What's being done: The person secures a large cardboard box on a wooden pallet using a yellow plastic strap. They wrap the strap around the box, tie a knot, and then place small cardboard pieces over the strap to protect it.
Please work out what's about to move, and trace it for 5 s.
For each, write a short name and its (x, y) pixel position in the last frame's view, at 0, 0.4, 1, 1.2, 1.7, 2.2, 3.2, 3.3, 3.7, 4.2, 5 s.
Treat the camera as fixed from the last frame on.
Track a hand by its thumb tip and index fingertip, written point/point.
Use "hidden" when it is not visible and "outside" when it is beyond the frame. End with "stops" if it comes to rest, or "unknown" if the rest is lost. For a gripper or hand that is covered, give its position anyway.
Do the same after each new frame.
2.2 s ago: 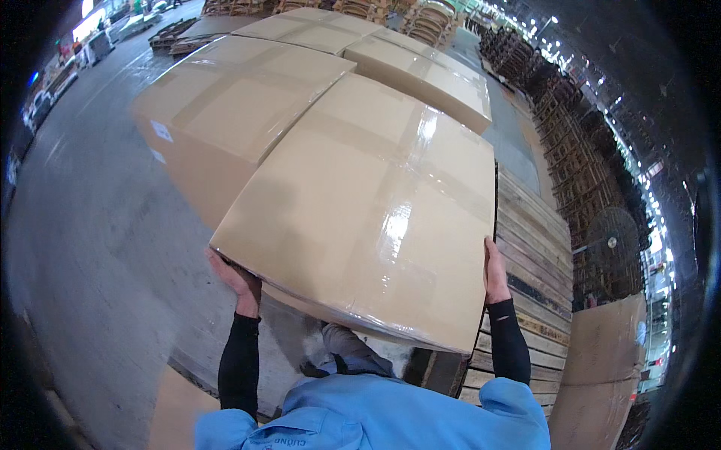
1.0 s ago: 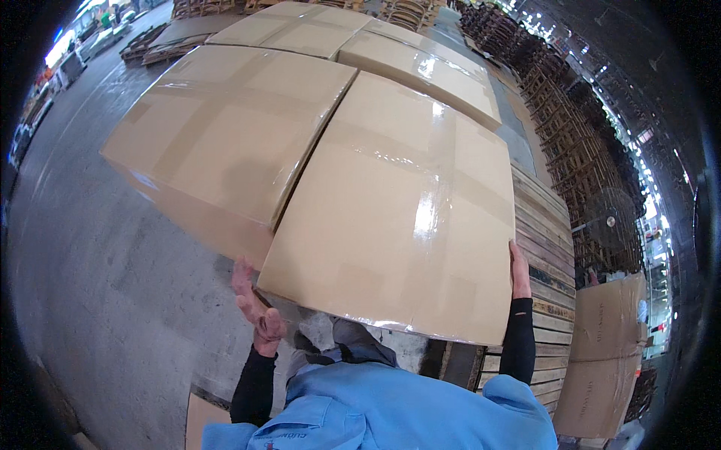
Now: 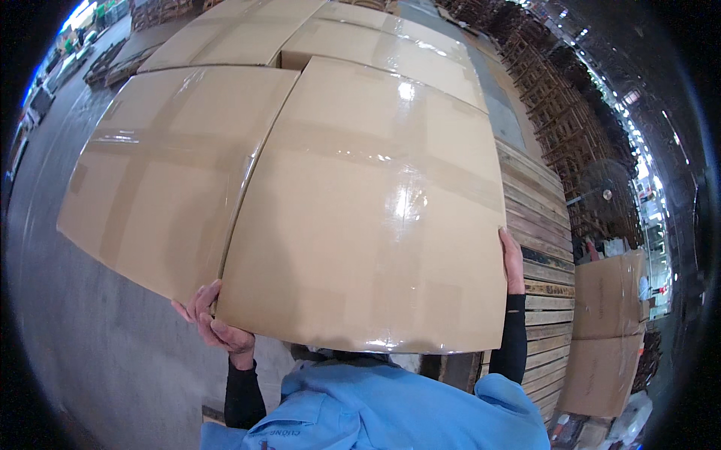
large taped cardboard box: (372, 208) (400, 227) (427, 222) (432, 232) (438, 227) (392, 220) (351, 283) stops
left hand: (218, 323)/(212, 290) (230, 317)/(241, 307) (255, 315)/(252, 310) (257, 321)/(258, 319) (253, 321)/(255, 318) (239, 336)/(240, 325) (312, 362)/(308, 348) (301, 369)/(295, 355) (210, 383)/(198, 373) unknown
right hand: (502, 230)/(491, 231) (511, 222)/(502, 223) (517, 209)/(509, 215) (517, 212)/(510, 219) (519, 216)/(519, 221) (372, 237)/(385, 208) (341, 242)/(351, 212) (325, 231)/(327, 196) (128, 263)/(110, 241) (105, 358)/(100, 353) (103, 414)/(102, 409)

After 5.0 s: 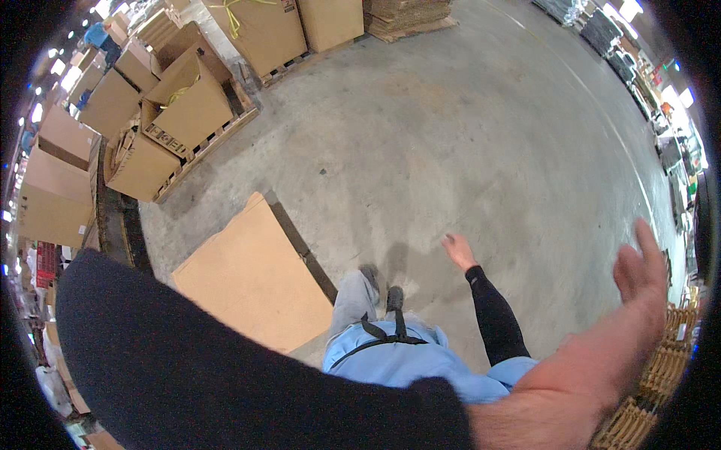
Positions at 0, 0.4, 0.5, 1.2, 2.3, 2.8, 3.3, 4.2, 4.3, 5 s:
yellow plastic strap: hidden hidden hidden hidden hidden (172, 121) (157, 107) (178, 139) (197, 138) (279, 157)
left hand: (495, 360)/(515, 336) (295, 102)/(293, 88) (281, 114)/(279, 106) (224, 211)/(223, 224) (197, 158)/(205, 167) (163, 130)/(166, 134) (122, 114)/(127, 120) (367, 47)/(381, 55) (352, 63)/(362, 71) (480, 26)/(484, 27)
right hand: (444, 241)/(448, 236) (398, 218)/(404, 222) (404, 224)/(405, 224) (264, 98)/(271, 99) (179, 107)/(182, 106) (169, 122)/(172, 123) (154, 91)/(154, 96) (140, 132)/(139, 136) (154, 130)/(152, 135) (212, 225)/(210, 236)

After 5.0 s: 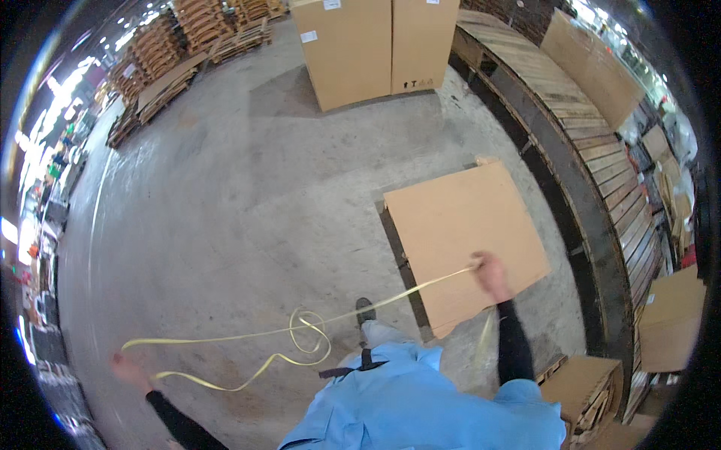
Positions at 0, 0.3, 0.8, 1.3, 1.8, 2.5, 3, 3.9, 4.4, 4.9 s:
yellow plastic strap: (366, 308) (380, 262) (248, 101) (240, 104) (241, 57) (259, 30) (257, 33) outside outside outside
left hand: (122, 352)/(120, 352) (130, 342)/(126, 345) (241, 126)/(244, 120) (126, 174)/(122, 176) (132, 139)/(133, 142) (191, 46)/(189, 46) (215, 26)/(215, 26) outside outside outside
right hand: (469, 267)/(473, 255) (486, 163)/(489, 163) (244, 83)/(247, 80) (303, 77)/(308, 76) (284, 22)/(289, 23) (298, 26)/(302, 27) (262, 26)/(266, 28) (260, 8)/(270, 2) outside outside

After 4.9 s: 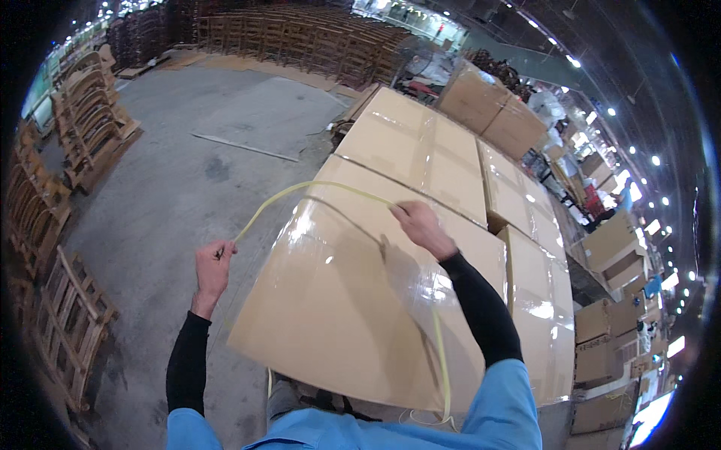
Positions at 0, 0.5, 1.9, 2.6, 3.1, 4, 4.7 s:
yellow plastic strap: (310, 183) (296, 166) (286, 190) (313, 191) (315, 198) (389, 182) (489, 344)
left hand: (232, 244)/(231, 251) (267, 232)/(267, 240) (270, 266)/(274, 277) (271, 268)/(271, 280) (276, 278)/(276, 288) (243, 347)/(239, 352) (251, 362)/(252, 359)
right hand: (393, 208)/(402, 219) (354, 158)/(361, 161) (344, 158)/(348, 160) (367, 167)/(374, 166) (355, 163)/(361, 160) (452, 257)/(454, 248) (541, 424)/(540, 415)

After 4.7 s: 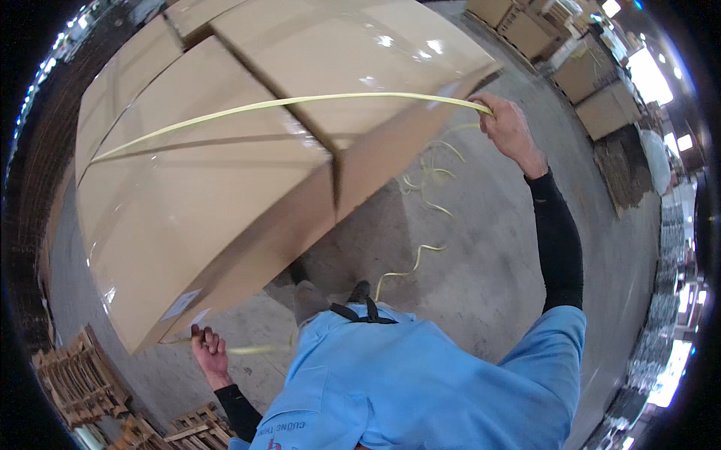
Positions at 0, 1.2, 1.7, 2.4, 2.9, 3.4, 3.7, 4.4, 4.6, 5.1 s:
yellow plastic strap: (270, 105) (397, 45) (407, 22) outside outside outside outside outside outside outside
left hand: (199, 332)/(197, 329) (463, 130)/(464, 131) (438, 82)/(435, 82) (377, 41)/(376, 43) (389, 37)/(390, 34) (328, 8)/(329, 6) outside outside outside outside
right hand: (483, 108)/(471, 100) (504, 39)/(496, 30) (474, 16)/(460, 4) outside outside outside outside outside outside outside

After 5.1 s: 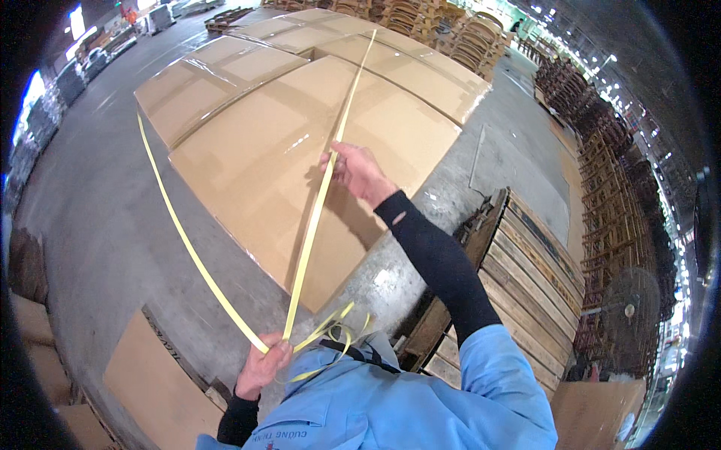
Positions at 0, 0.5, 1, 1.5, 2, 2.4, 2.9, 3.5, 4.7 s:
yellow plastic strap: (324, 186) (383, 134) (473, 115) (494, 39) (483, 51) (508, 105) (501, 139) (466, 178) (422, 273)
left hand: (284, 342)/(284, 357) (269, 334)/(276, 347) (217, 331)/(210, 326) (207, 333)/(207, 337) (215, 337)/(218, 346) (199, 310)/(203, 323) (184, 324)/(192, 336) (238, 321)/(248, 332) (320, 362)/(308, 375)
right hand: (335, 143)/(330, 149) (406, 64)/(407, 68) (483, 65)/(481, 61) (540, 65)/(544, 68) (542, 102)/(545, 105) (524, 137)/(526, 144) (499, 165)/(496, 171) (457, 204)/(450, 207) (371, 335)/(373, 312)

